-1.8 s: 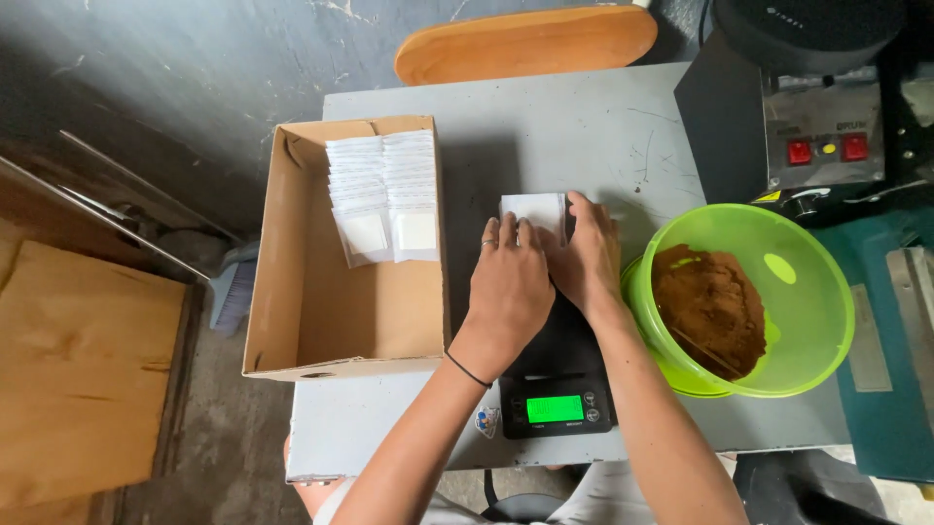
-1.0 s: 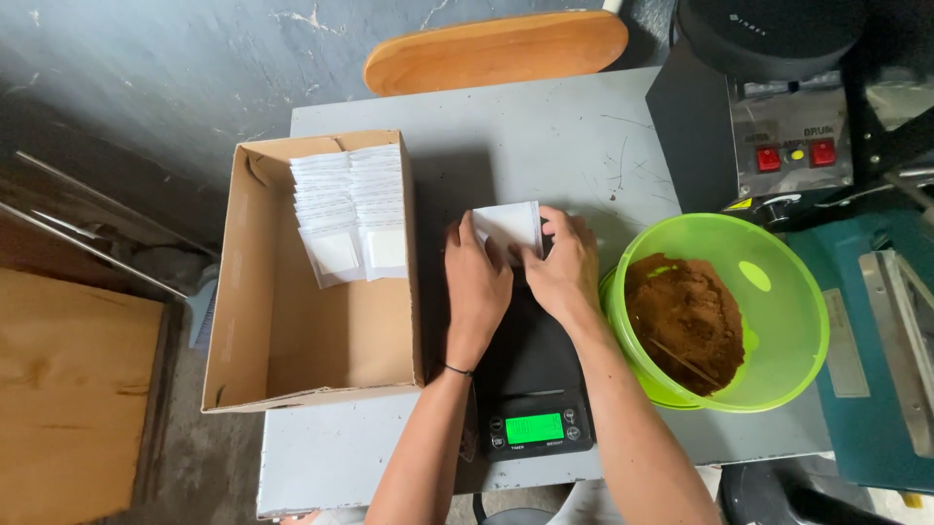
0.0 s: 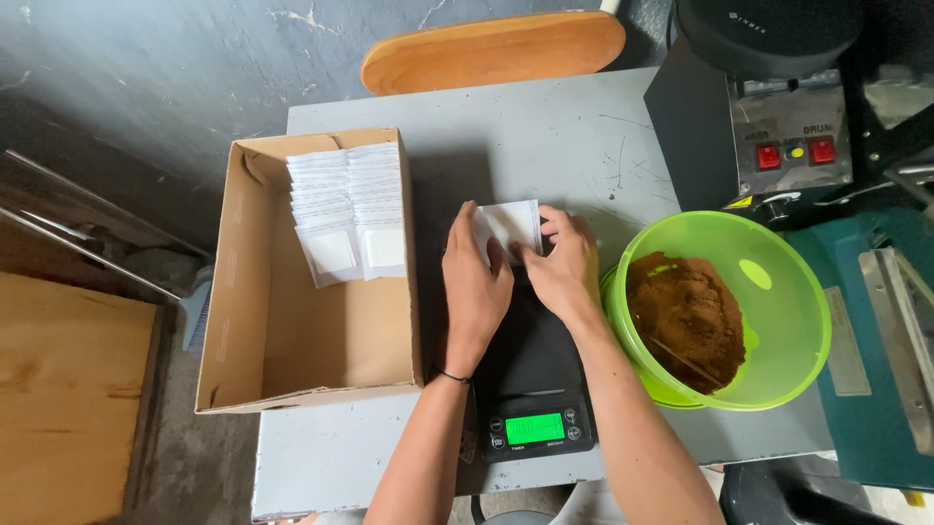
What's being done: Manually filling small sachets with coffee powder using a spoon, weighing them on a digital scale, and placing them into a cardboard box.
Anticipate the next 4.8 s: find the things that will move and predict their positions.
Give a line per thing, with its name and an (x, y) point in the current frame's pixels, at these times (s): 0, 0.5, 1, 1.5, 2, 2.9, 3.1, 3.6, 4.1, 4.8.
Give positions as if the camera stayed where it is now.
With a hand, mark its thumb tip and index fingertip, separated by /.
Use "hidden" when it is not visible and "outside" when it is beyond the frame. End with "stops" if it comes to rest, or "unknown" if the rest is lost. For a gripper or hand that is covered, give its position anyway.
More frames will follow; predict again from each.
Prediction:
white filter sachet: (506, 227) (507, 229) (514, 226) (507, 237) (526, 219) (493, 221) (490, 224) (493, 224) (497, 224) (505, 222)
left hand: (488, 243)/(467, 203) (487, 243)/(470, 208) (480, 238)/(482, 220) (461, 237)/(468, 227) (534, 243)/(524, 230) (501, 228)/(508, 231) (507, 232)/(512, 230) (513, 232)/(515, 230) (518, 241)/(522, 247) (511, 248)/(507, 255)
right hand: (513, 247)/(540, 213) (513, 250)/(541, 217) (522, 235)/(555, 204) (530, 232)/(537, 245) (539, 237)/(530, 235) (524, 244)/(512, 224) (532, 244)/(520, 224) (542, 242)/(525, 229) (533, 249)/(528, 231) (534, 245)/(515, 244)

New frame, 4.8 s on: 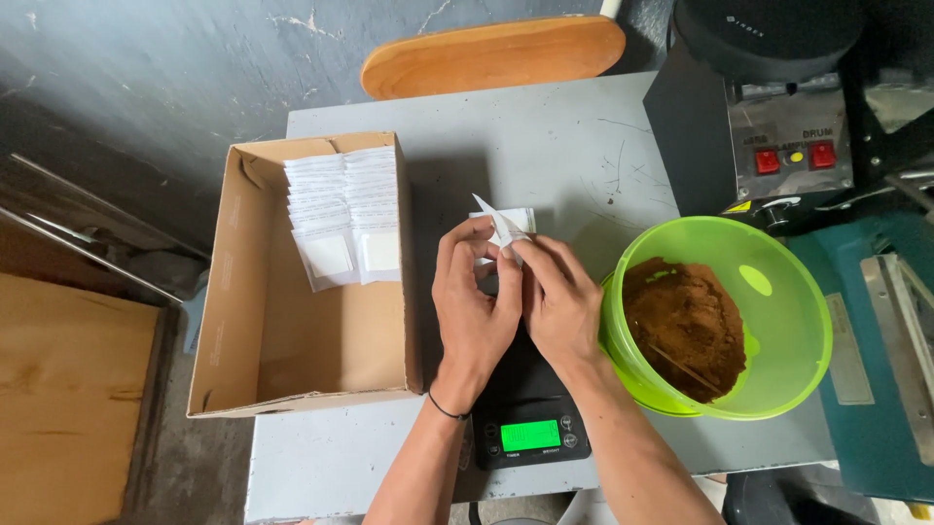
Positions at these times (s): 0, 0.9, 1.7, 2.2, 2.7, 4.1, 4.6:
white filter sachet: (499, 226) (529, 318) (561, 369) (569, 391) (646, 411) (634, 408) (633, 409)
small gold spoon: (679, 366) (679, 366) (679, 366) (679, 366) (660, 350) (668, 291) (725, 325)
left hand: (504, 252)/(500, 260) (508, 334)/(534, 272) (577, 390)/(570, 342) (573, 415)/(574, 367) (632, 427)/(655, 386) (625, 429)/(647, 377) (625, 432)/(640, 389)
right hand: (527, 249)/(508, 248) (544, 332)/(563, 357) (538, 399)/(565, 377) (737, 324)/(716, 322) (693, 359)/(728, 378) (703, 270)/(683, 278) (758, 304)/(790, 343)

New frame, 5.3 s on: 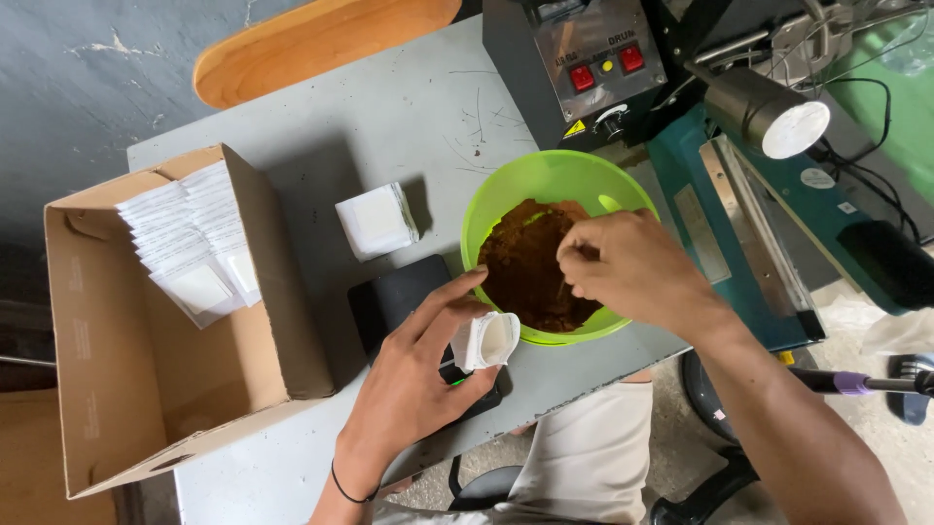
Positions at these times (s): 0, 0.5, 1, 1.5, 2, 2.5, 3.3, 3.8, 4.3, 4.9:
white filter sachet: (486, 341) (461, 338) (448, 322) (474, 335) (460, 311) (455, 291) stops
small gold spoon: (563, 287) (544, 218) (534, 249) (534, 224) (555, 243) (575, 210) (537, 241) (538, 251) (573, 206) (485, 291)
left hand: (490, 360)/(489, 317) (474, 360)/(460, 312) (464, 345)/(443, 293) (487, 359)/(475, 304) (475, 337)/(458, 280) (477, 314)/(447, 270) (480, 307)/(452, 265) (474, 315)/(437, 271) (480, 305)/(449, 264) (480, 304)/(448, 264)
right hand: (567, 258)/(566, 286) (564, 210)/(554, 205) (544, 235)/(531, 245) (540, 252)/(523, 259) (571, 225)/(552, 236) (616, 174)/(600, 183) (594, 229)/(577, 215) (559, 236)/(541, 240) (627, 165)/(607, 168) (530, 293)/(501, 301)

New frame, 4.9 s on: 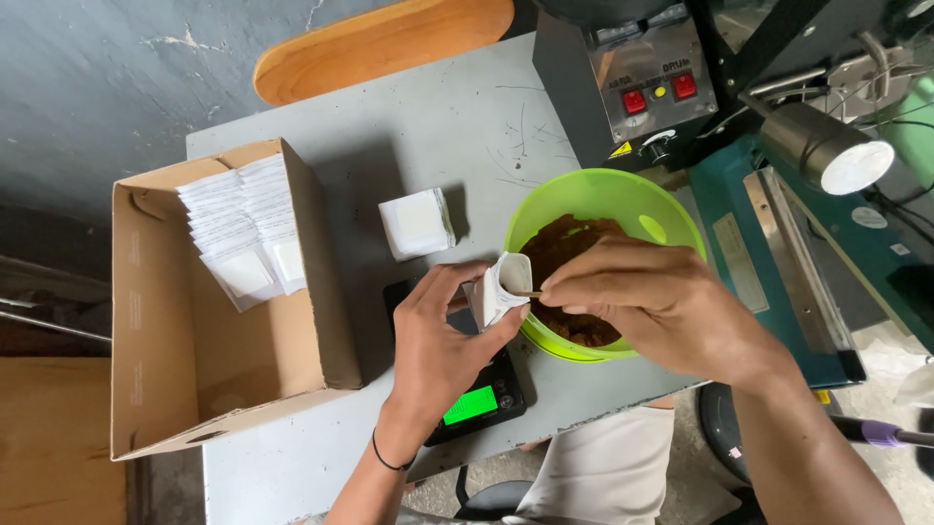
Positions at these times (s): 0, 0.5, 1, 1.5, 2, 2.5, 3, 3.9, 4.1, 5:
white filter sachet: (501, 289) (437, 297) (428, 310) (442, 321) (431, 328) (431, 328) (450, 321) (470, 308) (481, 300) (444, 307)
small gold spoon: (534, 295) (587, 247) (573, 260) (572, 264) (561, 270) (556, 271) (560, 264) (586, 250) (592, 241) (580, 241)
left hand: (523, 308)/(495, 266) (462, 311)/(446, 273) (449, 326)/(422, 292) (457, 344)/(433, 294) (402, 335)/(400, 303) (431, 346)/(414, 306) (450, 351)/(430, 290) (485, 332)/(470, 289) (492, 321)/(477, 274) (450, 325)/(436, 284)
right hand: (579, 300)/(551, 304) (623, 229)/(612, 221) (600, 246)/(592, 241) (596, 253)/(589, 247) (578, 265)/(570, 256) (575, 266)/(571, 257) (583, 257)/(579, 246) (616, 235)/(609, 236) (645, 225)/(629, 216) (623, 231)/(618, 227)

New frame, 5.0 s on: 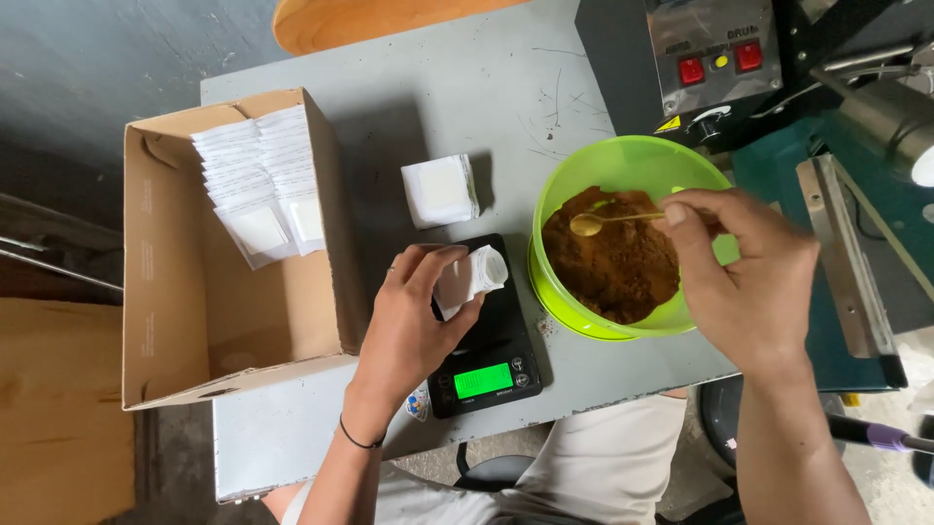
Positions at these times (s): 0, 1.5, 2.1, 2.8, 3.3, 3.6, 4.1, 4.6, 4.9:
white filter sachet: (471, 279) (471, 286) (474, 282) (516, 279) (517, 274) (508, 278) (516, 278) (505, 277) (470, 290)
small gold spoon: (628, 219) (605, 249) (615, 231) (631, 227) (597, 251) (635, 227) (645, 219) (603, 238) (615, 247)
left hand: (477, 298)/(465, 254) (475, 325)/(448, 251) (466, 316)/(463, 258) (523, 311)/(511, 254) (527, 305)/(516, 253) (517, 309)/(505, 260) (524, 309)/(514, 257) (511, 308)/(501, 257) (472, 316)/(457, 261)
right hand: (678, 211)/(671, 206) (623, 238)/(622, 230) (643, 222)/(637, 225) (688, 219)/(667, 219) (663, 274)/(653, 254) (647, 233)/(633, 231) (716, 207)/(701, 193) (660, 245)/(649, 234) (649, 233)/(636, 227)

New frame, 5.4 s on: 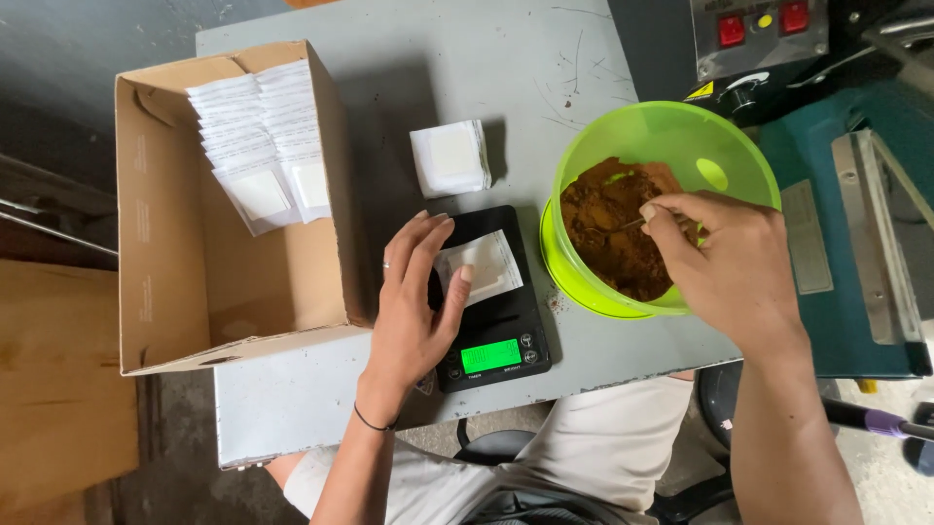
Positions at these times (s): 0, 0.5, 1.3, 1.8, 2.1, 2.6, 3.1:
white filter sachet: (479, 268) (479, 268) (488, 268) (505, 261) (531, 255) (528, 249) (480, 261)
small gold spoon: (628, 225) (628, 226) (632, 224) (647, 219) (674, 198) (599, 229) (632, 223)
left hand: (465, 270)/(452, 226) (461, 284)/(454, 248) (478, 299)/(468, 227) (503, 293)/(489, 237) (533, 287)/(512, 230) (534, 279)/(512, 224) (475, 284)/(465, 236)
right hand: (654, 214)/(652, 207) (653, 214)/(649, 211) (655, 217)/(653, 207) (673, 202)/(675, 202) (757, 200)/(729, 192) (663, 258)/(657, 237) (673, 205)/(656, 207)

